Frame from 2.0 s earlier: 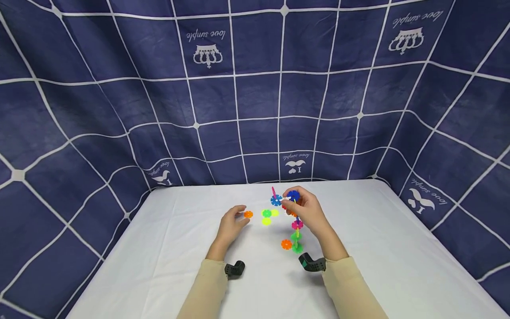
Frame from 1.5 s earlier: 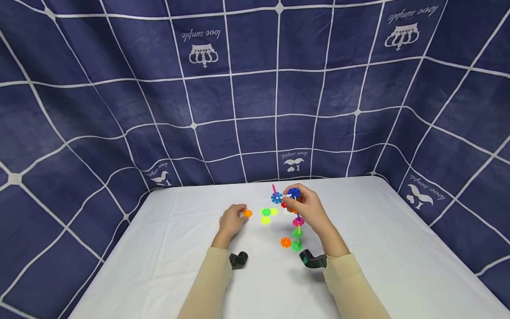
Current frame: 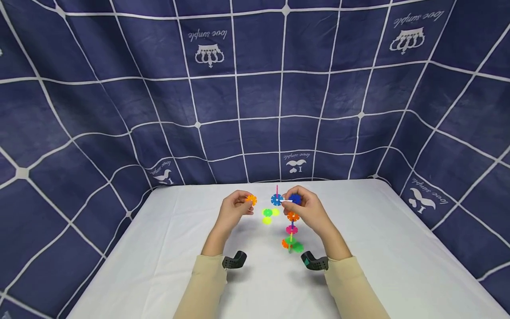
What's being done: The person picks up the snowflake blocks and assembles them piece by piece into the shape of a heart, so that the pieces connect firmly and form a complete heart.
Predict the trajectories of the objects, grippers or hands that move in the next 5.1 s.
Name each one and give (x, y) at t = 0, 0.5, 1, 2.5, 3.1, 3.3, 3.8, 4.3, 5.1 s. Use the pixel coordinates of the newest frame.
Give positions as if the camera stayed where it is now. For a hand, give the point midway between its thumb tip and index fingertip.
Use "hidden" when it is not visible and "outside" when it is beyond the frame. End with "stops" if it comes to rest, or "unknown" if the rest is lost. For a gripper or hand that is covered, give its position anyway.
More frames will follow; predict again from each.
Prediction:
multicolored snowflake block assembly: (292, 216) (292, 217) (291, 216) (288, 210) (289, 209) (290, 209) (292, 208) (302, 215) (306, 215)
orange snowflake block: (252, 199) (253, 192) (258, 191) (263, 197) (267, 200) (268, 200) (270, 194) (284, 184) (290, 182)
left hand: (249, 201) (251, 196) (256, 192) (262, 199) (264, 202) (265, 202) (263, 196) (269, 210) (285, 243)
right hand: (282, 203) (277, 196) (272, 200) (267, 209) (267, 210) (267, 209) (270, 203) (284, 189) (289, 187)

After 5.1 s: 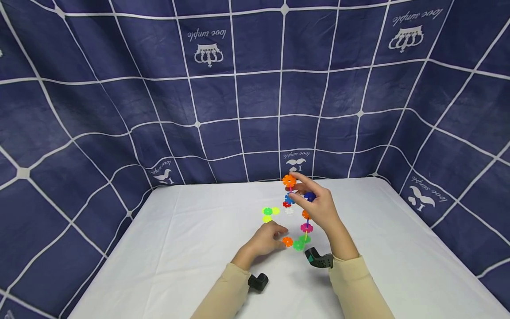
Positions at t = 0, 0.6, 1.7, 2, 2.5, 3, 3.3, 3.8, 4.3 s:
multicolored snowflake block assembly: (306, 214) (306, 214) (305, 215) (305, 216) (302, 219) (297, 220) (296, 219) (294, 219) (291, 220)
orange snowflake block: (289, 181) (290, 179) (288, 182) (288, 182) (282, 186) (276, 191) stops
light orange snowflake block: (288, 241) (293, 249) (292, 244) (276, 214) (264, 196) stops
left hand: (285, 242) (286, 244) (289, 249) (274, 220) (265, 196) stops
right hand: (288, 185) (289, 184) (287, 186) (287, 187) (281, 191) (275, 196) stops

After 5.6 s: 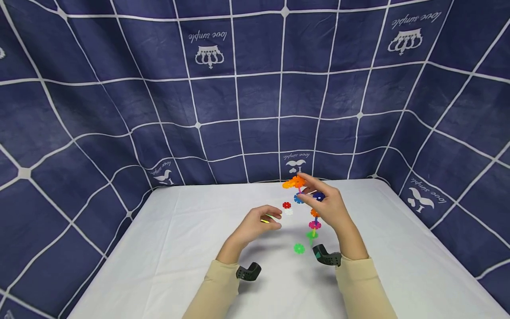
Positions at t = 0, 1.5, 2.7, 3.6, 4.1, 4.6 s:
multicolored snowflake block assembly: (315, 213) (317, 213) (308, 218) (298, 223) (295, 223) (294, 223)
orange snowflake block: (298, 181) (301, 181) (292, 185) (286, 191) (288, 192) (289, 195)
light orange snowflake block: (288, 184) (292, 183) (283, 187) (276, 192) (277, 194) (278, 197)
green snowflake block: (299, 248) (294, 253) (267, 194) (265, 193) (267, 193) (269, 196)
left hand: (280, 222) (297, 261) (265, 193) (263, 193) (265, 194) (268, 197)
right hand: (297, 187) (300, 185) (289, 190) (280, 196) stops

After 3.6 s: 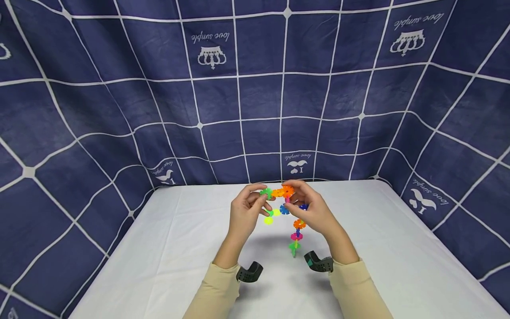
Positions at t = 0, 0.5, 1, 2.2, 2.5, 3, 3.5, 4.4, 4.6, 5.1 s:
orange snowflake block: (288, 191) (289, 192) (291, 195) (297, 191) stops
light orange snowflake block: (277, 192) (279, 194) (280, 197) (287, 193) (289, 193) (293, 192) (294, 192) (290, 194) stops
green snowflake block: (267, 193) (269, 193) (271, 196) (277, 189) (279, 189) (283, 189) (283, 188) (280, 191) stops
yellow snowflake block: (269, 221) (269, 221) (269, 221) (269, 221) (269, 221) (269, 221) (268, 220) (261, 214) (256, 207) (257, 194)
left hand: (265, 193) (267, 194) (270, 198) (261, 200) (261, 208) (265, 220) (265, 224) (257, 217) (253, 211) (255, 194)
right hand: (281, 196) (278, 196) (278, 199) (285, 194) (288, 195) (291, 193) (291, 193) (288, 196) stops

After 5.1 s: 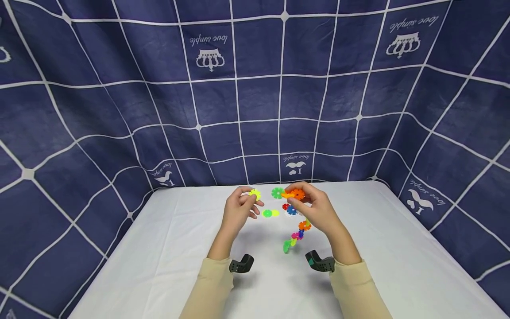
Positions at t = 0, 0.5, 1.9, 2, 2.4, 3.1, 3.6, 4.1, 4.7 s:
yellow snowflake block: (254, 194) (258, 193) (266, 198) (268, 198) (272, 194) stops
left hand: (253, 195) (260, 195) (268, 200) (267, 197) (259, 201) (263, 213) (265, 217) (262, 219) (260, 210)

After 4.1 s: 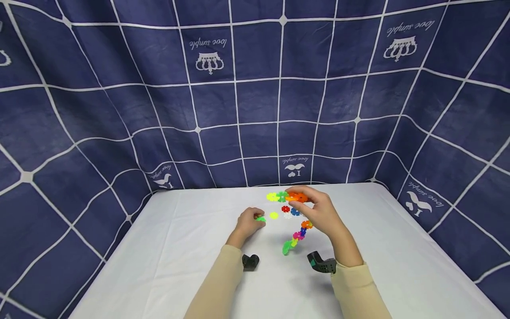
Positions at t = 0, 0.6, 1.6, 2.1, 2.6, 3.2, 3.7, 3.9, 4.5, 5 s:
green snowflake block: (261, 219) (259, 210) (258, 197) (261, 198) (261, 199) (263, 200) (262, 200) (264, 200) stops
left hand: (262, 221) (260, 212) (259, 198) (262, 199) (262, 201) (264, 203) (265, 203) (265, 201) (255, 197) (255, 211)

